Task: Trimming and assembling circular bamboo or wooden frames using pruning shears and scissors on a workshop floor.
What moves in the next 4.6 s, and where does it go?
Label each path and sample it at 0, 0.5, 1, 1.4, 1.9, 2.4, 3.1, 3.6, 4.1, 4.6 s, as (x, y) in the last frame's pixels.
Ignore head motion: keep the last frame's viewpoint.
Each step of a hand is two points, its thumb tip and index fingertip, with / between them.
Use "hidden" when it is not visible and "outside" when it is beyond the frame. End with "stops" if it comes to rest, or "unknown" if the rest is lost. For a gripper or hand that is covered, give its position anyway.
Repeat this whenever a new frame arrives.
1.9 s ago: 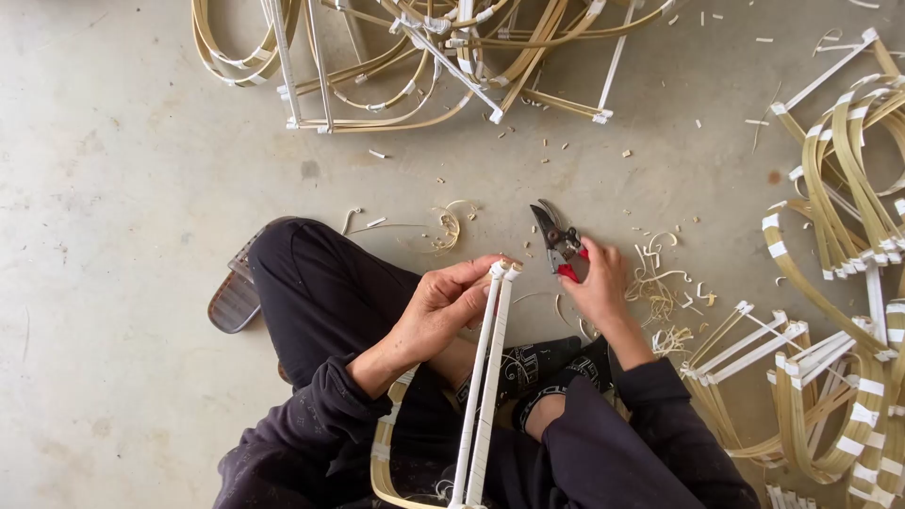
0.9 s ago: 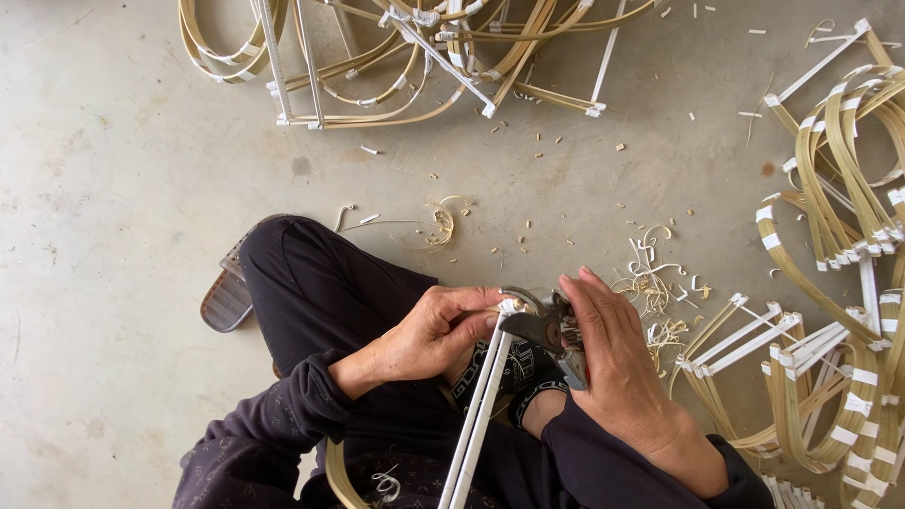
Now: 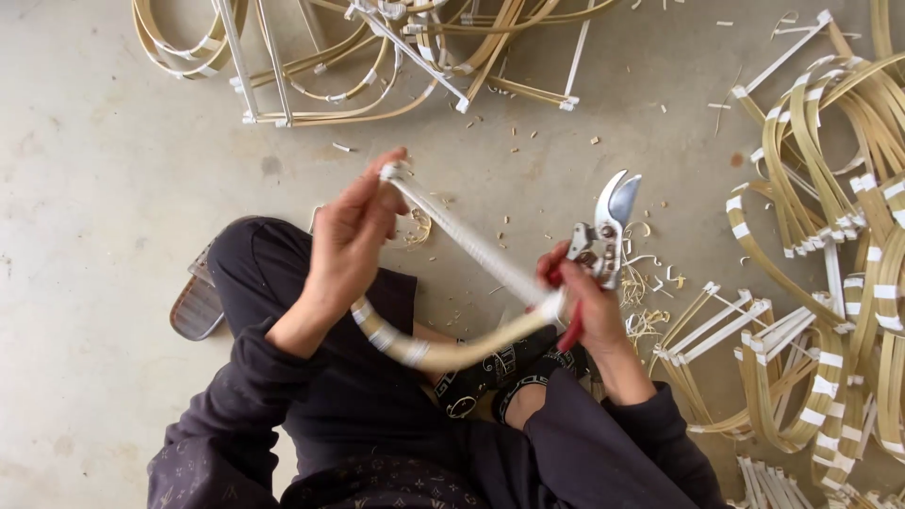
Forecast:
red-handled pruning shears: (597, 252) (585, 244) (556, 272) (658, 288) (554, 215) (526, 224) stops
U-shaped bamboo frame with white crossbars: (450, 290) (502, 306) (471, 366) (442, 411) (387, 259) (540, 199) (612, 190) (561, 191) (601, 283) (528, 235)
left hand: (400, 210)/(412, 167) (478, 383)/(524, 343) (504, 265)/(515, 241) (487, 295)/(509, 269) (430, 176)/(449, 176) (416, 159)/(414, 108) (484, 226)/(499, 212) (447, 205)/(457, 187) (486, 234)/(495, 214) (423, 193)/(429, 168)
right hand: (561, 261)/(555, 255) (541, 262)/(538, 254) (512, 291)/(512, 277) (612, 286)/(637, 253) (538, 240)/(575, 193) (640, 261)/(588, 225) (518, 261)/(537, 227) (647, 293)/(644, 301) (537, 256)/(540, 244) (597, 298)/(617, 249)

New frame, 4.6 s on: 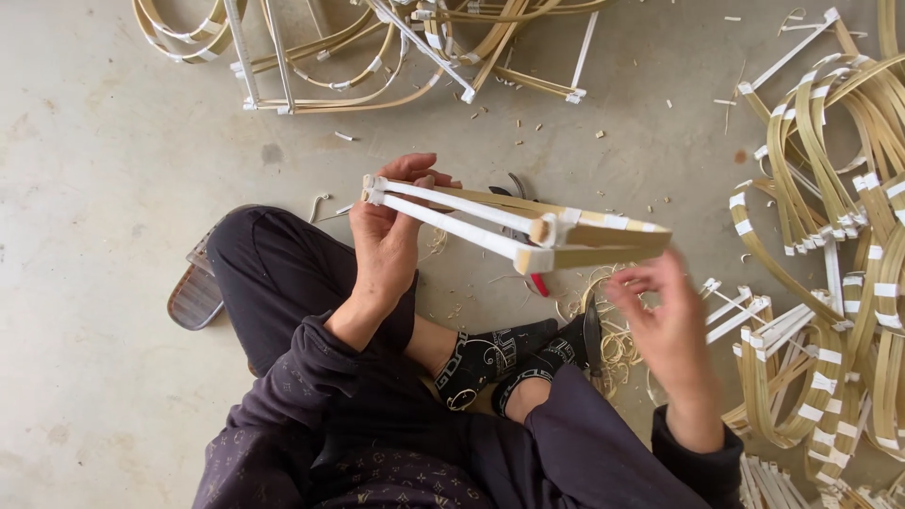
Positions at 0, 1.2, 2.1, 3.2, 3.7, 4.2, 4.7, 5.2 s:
U-shaped bamboo frame with white crossbars: (530, 226) (503, 195) (686, 244) (668, 260) (646, 285) (596, 267) (593, 264) (598, 258)
knife with wooden handle: (593, 339) (593, 339) (593, 339) (593, 339) (593, 339) (593, 339) (608, 337) (746, 384)
left hand: (426, 183)/(432, 158) (495, 234)/(491, 203) (524, 329)/(553, 305) (516, 343)/(542, 319) (519, 268)/(534, 243) (512, 294)/(531, 275) (510, 296)/(528, 276) (521, 291)/(535, 273)
right hand: (596, 290)/(616, 242) (546, 320)/(555, 311) (564, 252)/(543, 237) (577, 257)/(609, 199) (578, 248)/(583, 220) (587, 327)/(602, 316) (584, 327)/(601, 316) (596, 312)/(570, 270)

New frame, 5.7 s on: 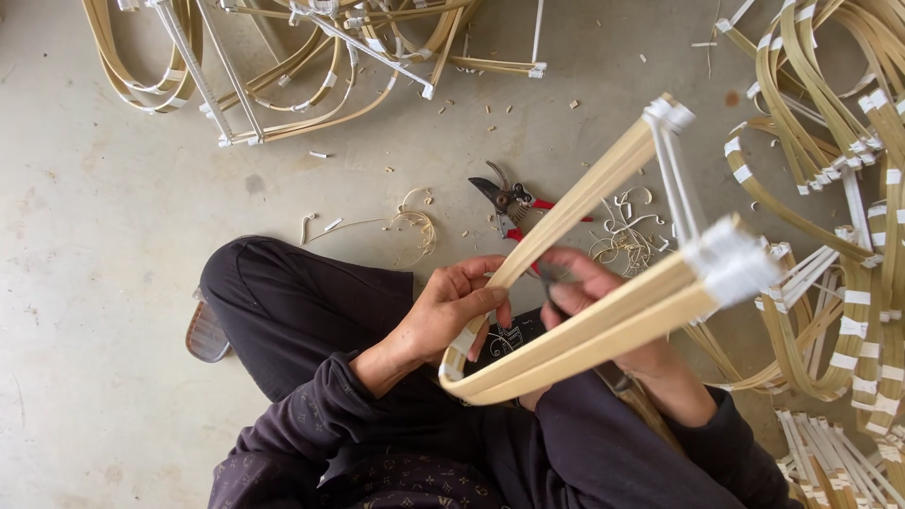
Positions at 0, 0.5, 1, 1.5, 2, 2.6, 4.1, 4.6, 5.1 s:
U-shaped bamboo frame with white crossbars: (608, 269) (608, 268) (605, 268) (417, 186) (513, 341) (509, 323) hidden hidden hidden
knife with wooden handle: (601, 361) (599, 361) (595, 357) (582, 351) (635, 320) (576, 343) (597, 323) stops
U-shaped bamboo frame with white crossbars: hidden hidden hidden hidden hidden hidden (751, 337) (793, 330) (870, 250)
U-shaped bamboo frame with white crossbars: hidden hidden hidden hidden hidden hidden (741, 331) (779, 321) (650, 254)
U-shaped bamboo frame with white crossbar: hidden hidden hidden hidden hidden hidden (717, 326) (768, 314) (584, 274)
left hand: (500, 289)/(520, 262) (503, 289)/(523, 262) (494, 292)/(515, 266) (470, 194)/(449, 184) (456, 242)/(501, 266) (476, 268)/(499, 252) (245, 117)/(270, 94) (318, 173)/(328, 141) (495, 234)/(510, 196)
right hand: (553, 303)/(532, 258) (546, 297)/(531, 262) (551, 291)/(528, 271) (535, 276)/(509, 239) (586, 234)/(560, 219) (543, 276)/(533, 225) (652, 283)/(680, 268) (757, 316)/(774, 298) (890, 337)/outside

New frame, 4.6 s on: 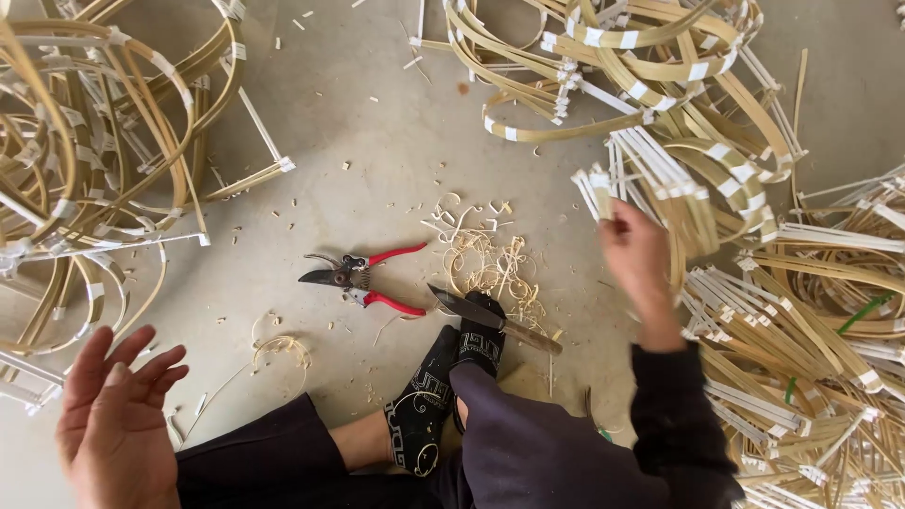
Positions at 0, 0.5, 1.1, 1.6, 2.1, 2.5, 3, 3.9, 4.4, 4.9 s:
U-shaped bamboo frame with white crossbars: (633, 219) (590, 159) (390, 282) (187, 377) (191, 395) (258, 346) (347, 362) (386, 343) (323, 299) hidden
U-shaped bamboo frame with white crossbars: (619, 219) (451, 256) (375, 303) (375, 303) (469, 199) (524, 182) (587, 161) (587, 161) (587, 161) (640, 133)
U-shaped bamboo frame with white crossbar: (608, 219) (409, 307) (350, 352) (427, 290) (497, 197) (482, 182) (457, 157) stops
left hand: (115, 373)/(110, 336) (320, 319)/(317, 275) (315, 277)/(306, 247) (214, 298)/(223, 258) (215, 319)/(230, 275) (232, 324)/(200, 297) (232, 321)/(213, 292) (368, 466)/(318, 425) (280, 357)/(221, 309) outside
right hand: (602, 225)/(604, 204) (636, 220)/(640, 185) (461, 358)/(436, 321) (463, 351)/(446, 273) (515, 259)/(514, 225) (498, 244)/(491, 202) (420, 445)/(409, 439) (384, 301)/(373, 302) (435, 261)/(423, 227) (564, 168)/(578, 140)

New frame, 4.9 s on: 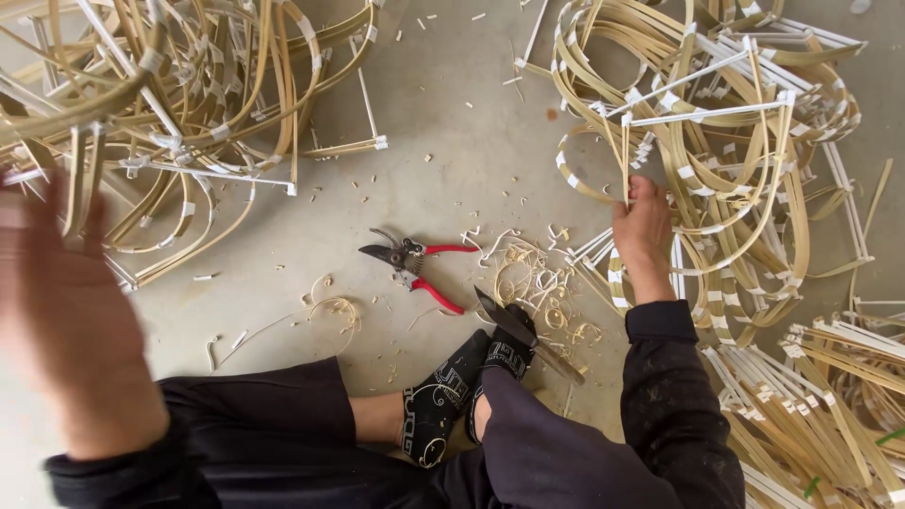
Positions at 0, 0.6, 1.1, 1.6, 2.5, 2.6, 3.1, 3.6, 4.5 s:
red-handled pruning shears: (410, 262) (410, 262) (410, 262) (411, 250) (448, 294) (466, 274) (426, 333) (431, 322) (455, 257)
U-shaped bamboo frame with white crossbars: (703, 184) (384, 306) (334, 368) (305, 439) (323, 481) (313, 478) (308, 500) (328, 491) (396, 417)
left hand: (32, 225)/(22, 189) (337, 238)/(319, 188) (324, 248)/(333, 217) (362, 300)/(376, 267) (372, 339)/(389, 318) (371, 342)/(388, 320) (382, 354)/(397, 321) (378, 352)/(395, 320) (381, 335)/(378, 288)
right hand: (615, 203)/(635, 179) (499, 361)/(490, 340) (447, 445)/(433, 435) (423, 299)/(426, 232) (446, 323)/(432, 279) (457, 286)/(457, 246) (443, 352)/(410, 293) (446, 322)/(435, 304) (429, 300)/(423, 273)

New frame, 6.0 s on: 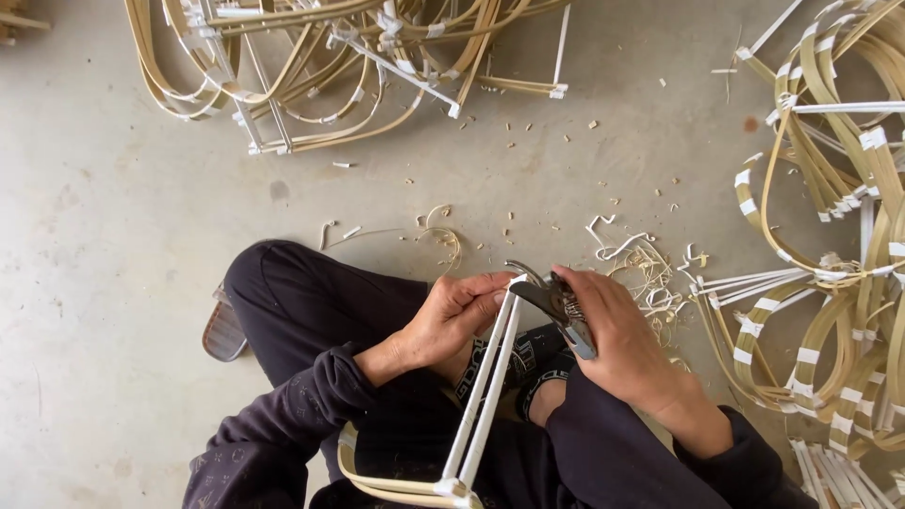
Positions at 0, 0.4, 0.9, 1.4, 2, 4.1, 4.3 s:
red-handled pruning shears: (560, 304) (554, 303) (588, 234) (585, 212) stops
U-shaped bamboo frame with white crossbars: (445, 410) (453, 418) (434, 349) (506, 246) (535, 267) (517, 268) (519, 273)
left hand: (505, 298)/(528, 279) (505, 305)/(528, 284) (451, 240)/(464, 221) (444, 243)/(427, 187) (490, 340)/(514, 308) (482, 353)/(520, 340) (478, 354)/(519, 341)
right hand: (563, 323)/(562, 266) (556, 316)/(558, 275) (574, 255)/(593, 235) (582, 219)/(550, 213) (642, 275)/(633, 258) unknown

